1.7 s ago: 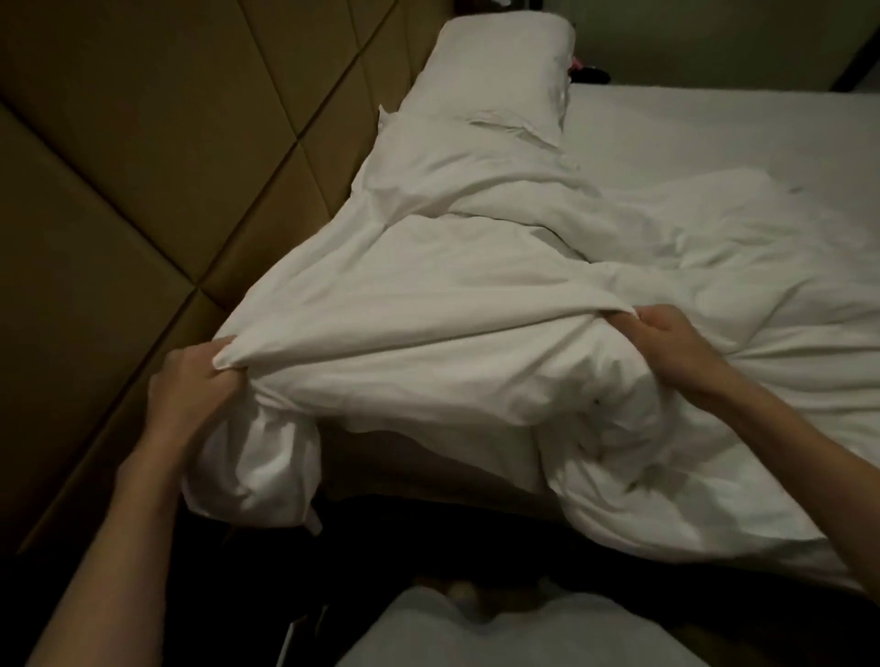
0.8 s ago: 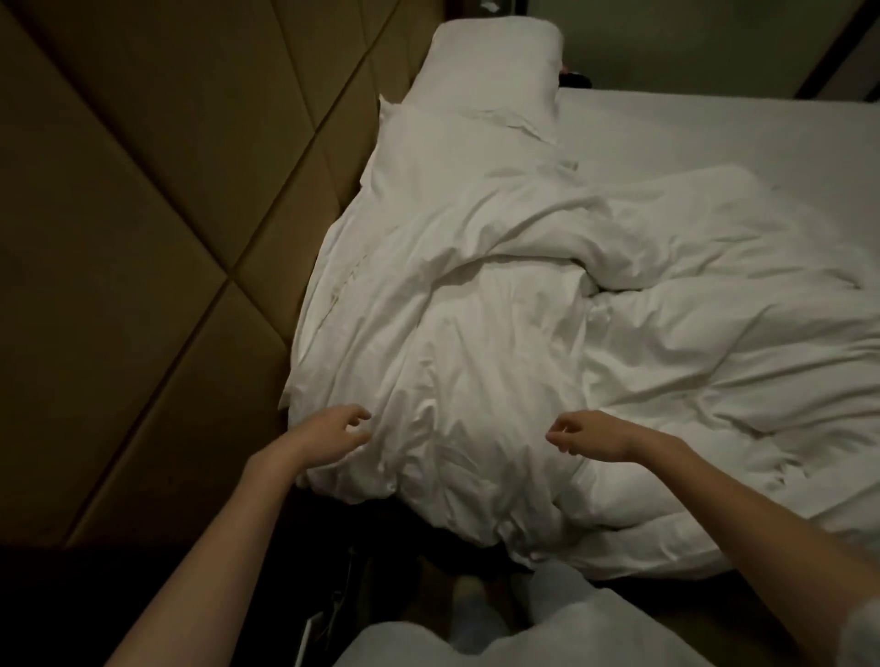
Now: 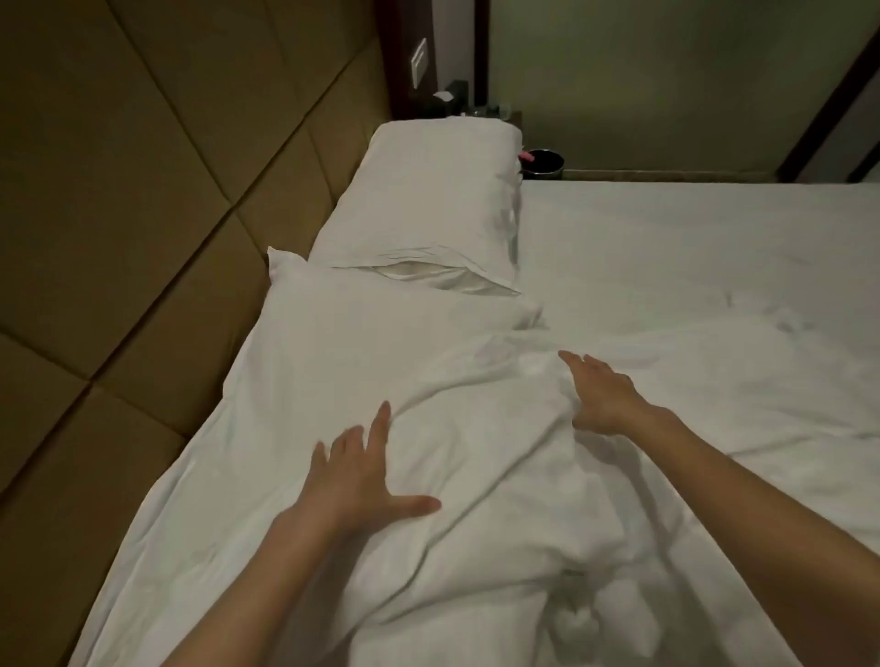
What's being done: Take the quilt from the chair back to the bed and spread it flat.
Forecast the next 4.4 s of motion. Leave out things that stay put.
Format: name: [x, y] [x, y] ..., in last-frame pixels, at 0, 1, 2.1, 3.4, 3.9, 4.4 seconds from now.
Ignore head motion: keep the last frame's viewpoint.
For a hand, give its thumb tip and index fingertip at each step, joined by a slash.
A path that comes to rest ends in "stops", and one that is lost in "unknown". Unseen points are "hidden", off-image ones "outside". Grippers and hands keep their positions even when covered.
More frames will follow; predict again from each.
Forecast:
white quilt: [605, 509] [391, 343] [661, 476] stops
left hand: [440, 500]/[379, 396] [195, 317]/[188, 306] outside/[584, 631] outside unknown
right hand: [577, 417]/[564, 349] [366, 112]/[396, 108] outside/[760, 663] unknown

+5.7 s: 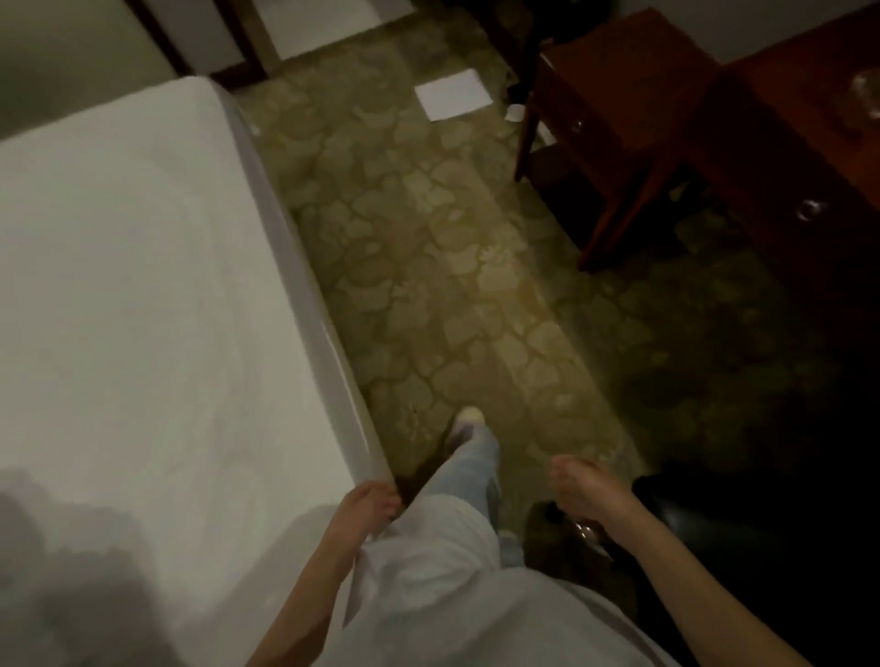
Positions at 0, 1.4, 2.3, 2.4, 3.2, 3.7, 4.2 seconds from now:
left hand: [389, 504]/[396, 498] [295, 35]/[305, 47] outside outside outside outside outside
right hand: [559, 460]/[552, 463] outside outside outside outside outside outside

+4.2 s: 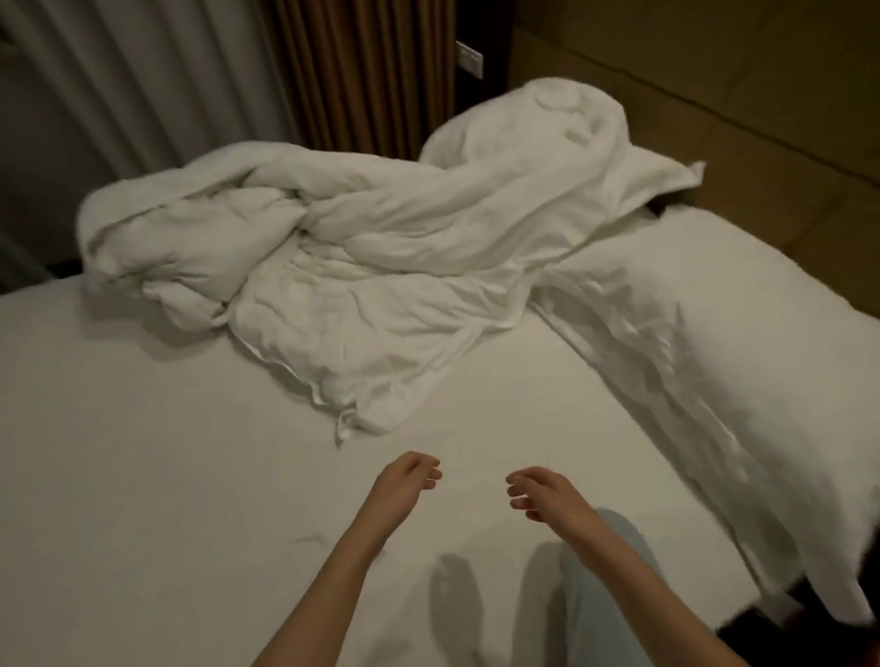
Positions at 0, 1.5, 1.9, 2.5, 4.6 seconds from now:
white quilt: [371, 248] [381, 241] [412, 269] [482, 345] outside
left hand: [432, 461]/[444, 467] [409, 371]/[405, 375] unknown

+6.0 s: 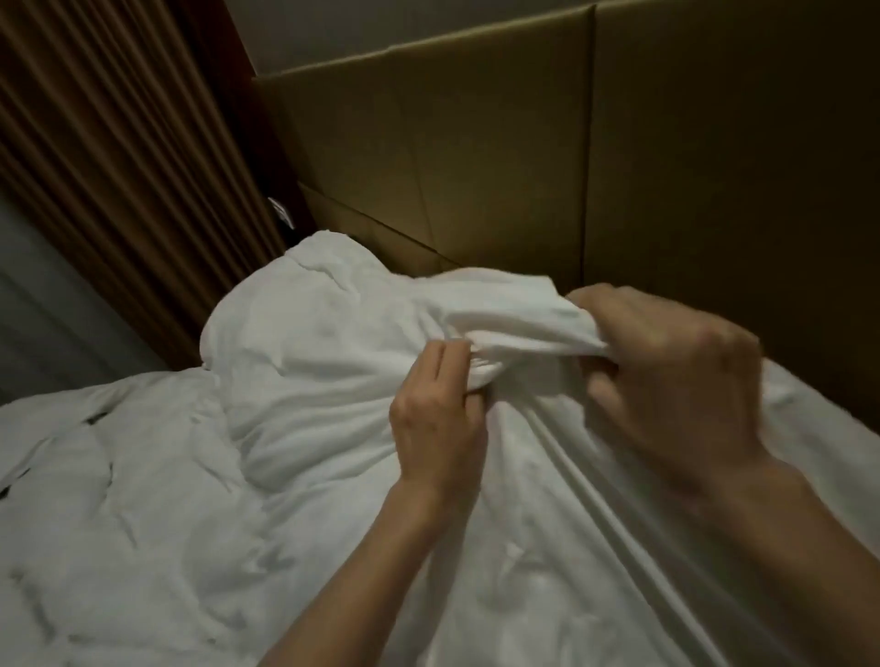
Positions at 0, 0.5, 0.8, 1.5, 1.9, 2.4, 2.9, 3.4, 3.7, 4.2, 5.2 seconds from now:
white quilt: [316, 481] [307, 564] [307, 564] [307, 564] [307, 564] outside outside outside outside outside outside
left hand: [460, 374]/[466, 366] [499, 550]/[475, 481] outside/[553, 626] outside outside unknown
right hand: [601, 334]/[579, 302] [575, 526]/[561, 482] outside/[834, 618] outside outside unknown

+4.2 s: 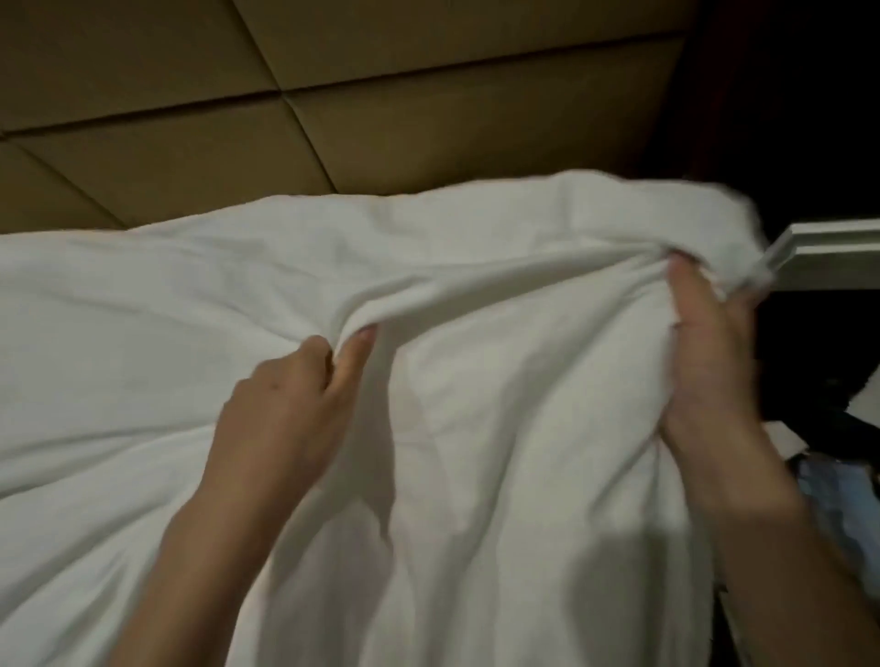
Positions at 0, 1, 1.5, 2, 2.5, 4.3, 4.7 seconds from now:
white quilt: [330, 468] [359, 410] [219, 519] [219, 519] [219, 519] outside outside
left hand: [372, 324]/[331, 390] [442, 312]/[428, 270] [452, 517]/[447, 456] outside outside unknown
right hand: [668, 248]/[676, 235] [496, 332]/[502, 337] [500, 602]/[507, 556] outside outside unknown

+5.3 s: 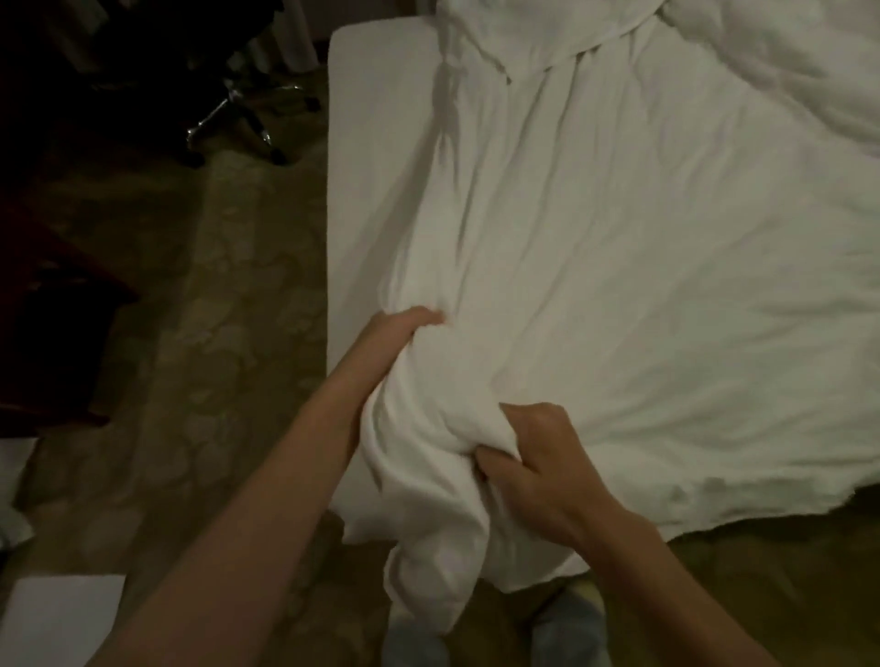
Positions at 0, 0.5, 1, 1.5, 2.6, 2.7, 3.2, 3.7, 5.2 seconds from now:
white quilt: [646, 248] [584, 312] [584, 312] [584, 312] [584, 312] [584, 312] outside outside outside
left hand: [442, 313]/[441, 321] [325, 536]/[328, 519] [543, 481]/[530, 437] [798, 463]/[816, 445] outside outside outside outside outside
right hand: [477, 438]/[492, 454] outside/[408, 627] [622, 573]/[611, 564] [797, 494]/[758, 525] outside outside outside outside outside

